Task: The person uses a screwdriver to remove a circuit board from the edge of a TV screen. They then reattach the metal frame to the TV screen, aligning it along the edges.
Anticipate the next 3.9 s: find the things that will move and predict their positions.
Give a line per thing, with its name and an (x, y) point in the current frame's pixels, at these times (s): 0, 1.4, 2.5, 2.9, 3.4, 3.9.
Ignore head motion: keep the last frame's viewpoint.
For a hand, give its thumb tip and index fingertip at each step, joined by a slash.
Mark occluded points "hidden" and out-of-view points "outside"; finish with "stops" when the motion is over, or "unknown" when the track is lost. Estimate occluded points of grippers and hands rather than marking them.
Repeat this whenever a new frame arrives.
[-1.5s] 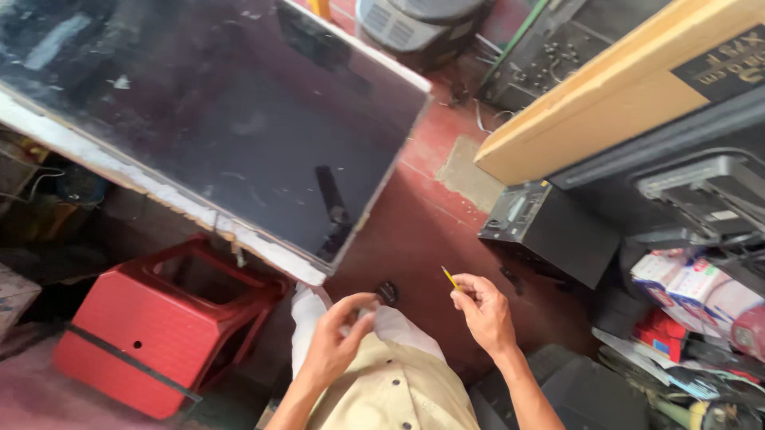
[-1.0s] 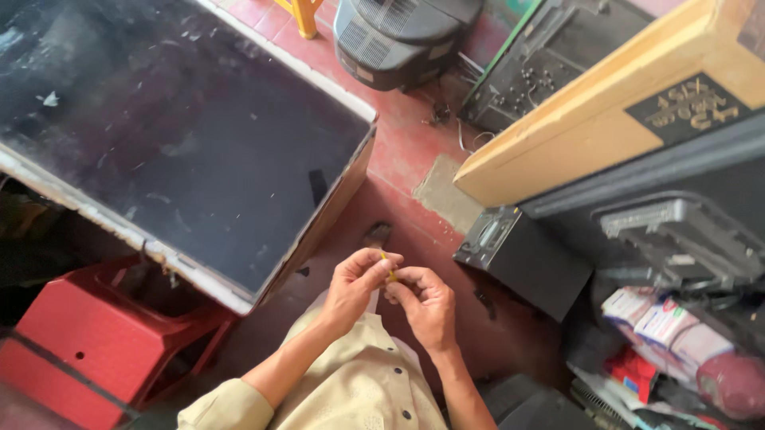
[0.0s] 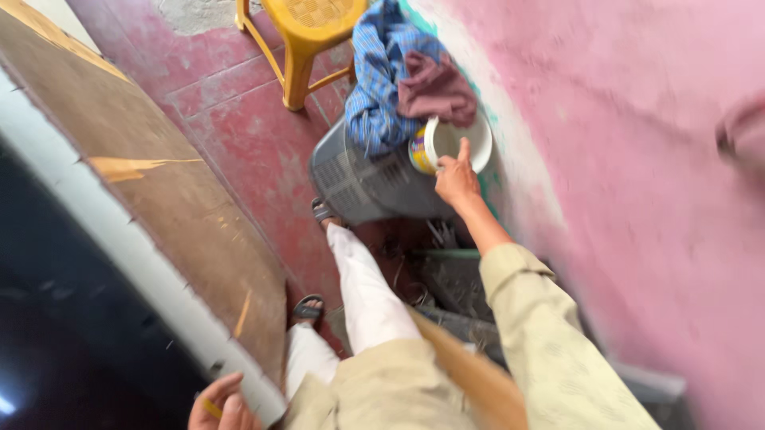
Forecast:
small yellow screwdriver: (213, 408) (329, 204) outside outside outside outside
blue plaid cloth: (385, 78) outside (198, 257) (100, 387) outside (30, 358)
black flat TV screen: (72, 322) (72, 322) (72, 322) outside outside outside
left hand: (231, 390)/(230, 370) (353, 194)/(324, 160) outside outside outside outside
right hand: (433, 173)/(433, 162) outside unknown

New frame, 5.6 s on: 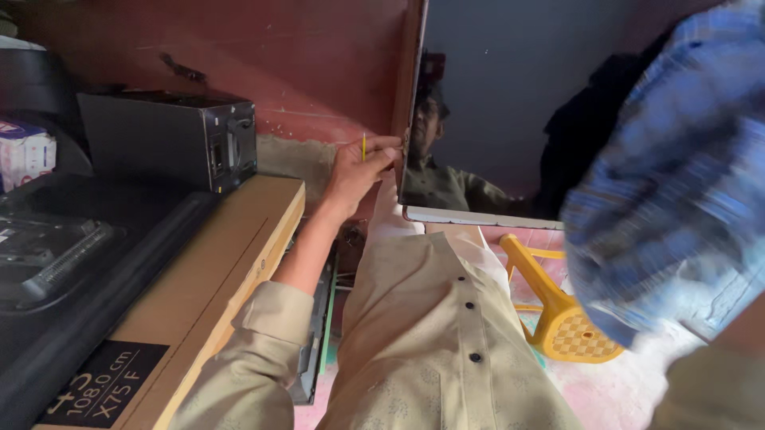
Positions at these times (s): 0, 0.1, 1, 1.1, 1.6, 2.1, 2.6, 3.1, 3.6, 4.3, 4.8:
small yellow screwdriver: (365, 149) (366, 146) (367, 152) (379, 162) (599, 249) (547, 271) (503, 289) (390, 236) (239, 136) (334, 145) (354, 231)
blue plaid cloth: hidden (650, 128) (640, 145) (605, 144) (603, 235) (572, 303) (516, 291) (580, 329) (580, 329) (580, 329) hidden
black flat TV screen: (562, 90) (548, 81) (589, 23) outside (573, 157) stops
left hand: (391, 150)/(399, 142) (393, 151)/(400, 141) (397, 147)/(395, 136) (390, 152)/(398, 135) (627, 252)/(660, 227) (593, 302)/(605, 309) (524, 292)/(515, 303) (422, 230)/(413, 241) (255, 136)/(268, 144) (336, 154)/(369, 135) (385, 140)/(389, 144)

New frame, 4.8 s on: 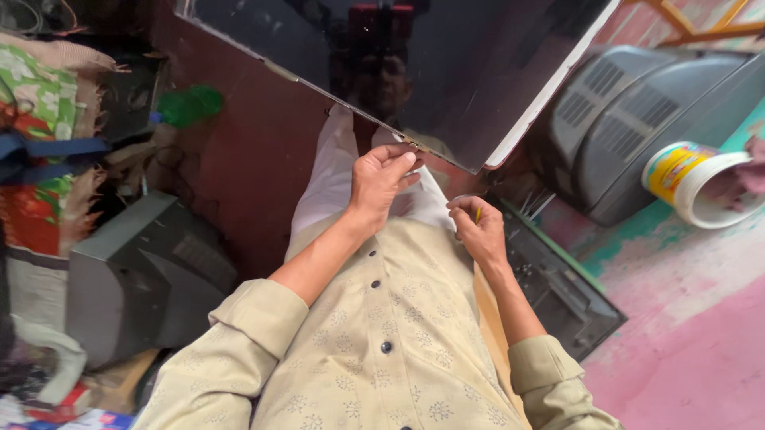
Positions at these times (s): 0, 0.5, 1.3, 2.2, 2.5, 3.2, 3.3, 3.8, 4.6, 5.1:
small yellow screwdriver: (478, 215) (466, 218) (464, 214) (497, 219) (521, 225) (510, 189) (511, 189) (520, 183) (540, 182) (545, 172)
black flat TV screen: (406, 60) (395, 44) (382, 47) (369, 38) (369, 38) outside outside outside outside outside
left hand: (410, 156)/(415, 150) (405, 154)/(412, 155) (411, 151)/(414, 155) (294, 151)/(283, 185) (265, 198)/(263, 225) (198, 64)/(172, 6) (197, 57)/outside (188, 53)/outside (201, 35)/(199, 18) (215, 20)/(208, 15)
right hand: (455, 211)/(449, 209) (448, 214)/(442, 210) (449, 210)/(442, 207) (498, 207)/(529, 182) (502, 196)/(498, 204) (486, 164)/(492, 159) (485, 163)/(492, 159) (494, 161)/(494, 167) (521, 160)/(511, 165) (519, 154)/(513, 142)

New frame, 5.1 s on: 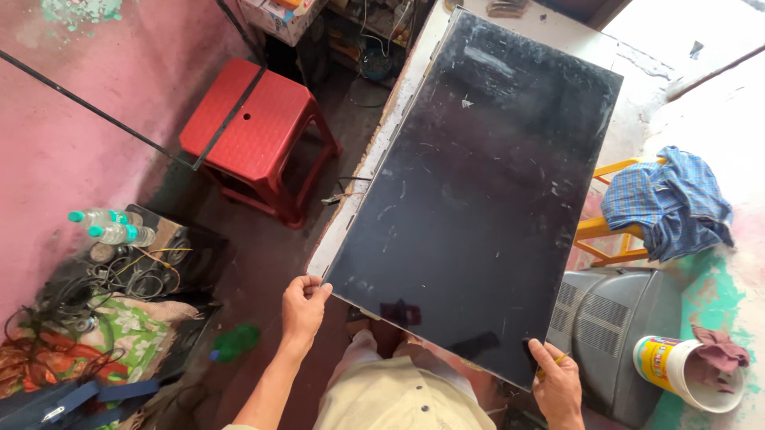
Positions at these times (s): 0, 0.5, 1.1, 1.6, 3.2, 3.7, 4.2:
small yellow screwdriver: (555, 362) (529, 345) (548, 358) (591, 372) (518, 377) (558, 380) (682, 429)
black flat TV screen: (478, 191) (465, 196) (429, 256) (471, 236) (325, 186) (303, 210) hidden
left hand: (329, 285)/(321, 282) (328, 287)/(319, 285) (322, 284)/(312, 281) (326, 289)/(322, 273) (276, 110)/(249, 127) unknown
right hand: (531, 351)/(524, 343) (511, 334)/(519, 358) (519, 342)/(518, 339) (546, 347)/(563, 361) (490, 371)/(489, 372) (526, 365)/(524, 369) (636, 391)/(630, 394)

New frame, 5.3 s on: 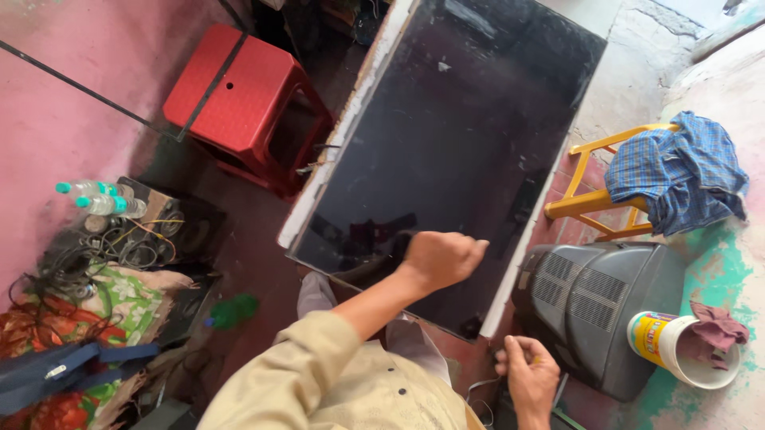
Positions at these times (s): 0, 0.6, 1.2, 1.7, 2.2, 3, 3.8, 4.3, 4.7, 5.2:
small yellow screwdriver: (535, 360) (412, 300) (371, 324) (343, 340) (351, 308) (335, 351) (342, 353) (323, 309) (332, 306) (333, 252)
black flat TV screen: (454, 149) (432, 134) (446, 137) (451, 132) (447, 127) (421, 108) (416, 119) (427, 131) (437, 142) (433, 97)
left hand: (480, 245)/(462, 256) (228, 272)/(216, 277) (277, 127)/(284, 130) (412, 51)/(410, 67) (411, 61)/(414, 68) (405, 9)/(405, 20) (395, 1)/(391, 14) (377, 51)/(380, 59) (387, 58)/(392, 71) (339, 17)/(315, 16)
right hand: (511, 338)/(508, 338) (395, 270)/(397, 271) (368, 270)/(372, 272) (361, 309)/(355, 325) (367, 290)/(360, 299) (352, 317)/(375, 334) (356, 315)/(377, 332) (336, 288)/(365, 314) (346, 283)/(370, 313) (347, 227)/(353, 230)

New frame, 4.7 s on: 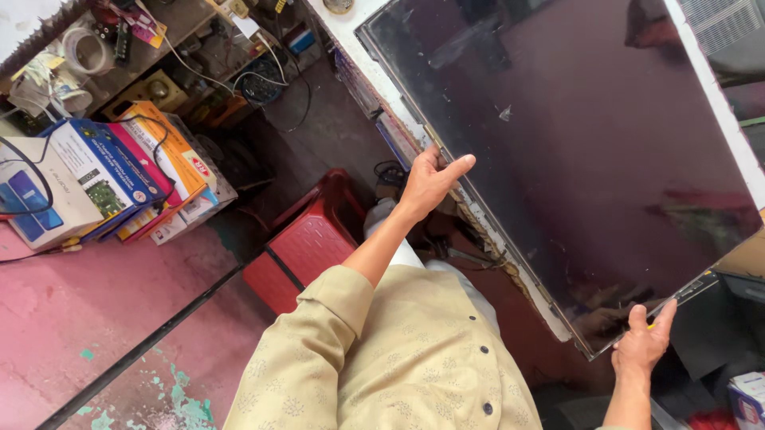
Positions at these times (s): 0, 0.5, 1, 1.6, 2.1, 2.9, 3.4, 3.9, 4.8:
small yellow screwdriver: (651, 327) (686, 340) (456, 261) (513, 244) (535, 270) (542, 265) (542, 271) (587, 289) (570, 380)
left hand: (470, 159)/(466, 152) (376, 180)/(365, 208) (392, 245)/(381, 204) (398, 181)/(402, 172) (432, 148)/(430, 149) (426, 148)/(427, 147) (428, 143)/(427, 150) (389, 134)/(407, 160) (381, 318)/(386, 341)
right hand: (636, 304)/(673, 295) (641, 302)/(642, 296) (431, 263)/(386, 208) (486, 234)/(472, 232) (511, 254)/(500, 249) (518, 250)/(506, 245) (519, 253)/(508, 247) (560, 256)/(556, 252) (552, 374)/(533, 358)

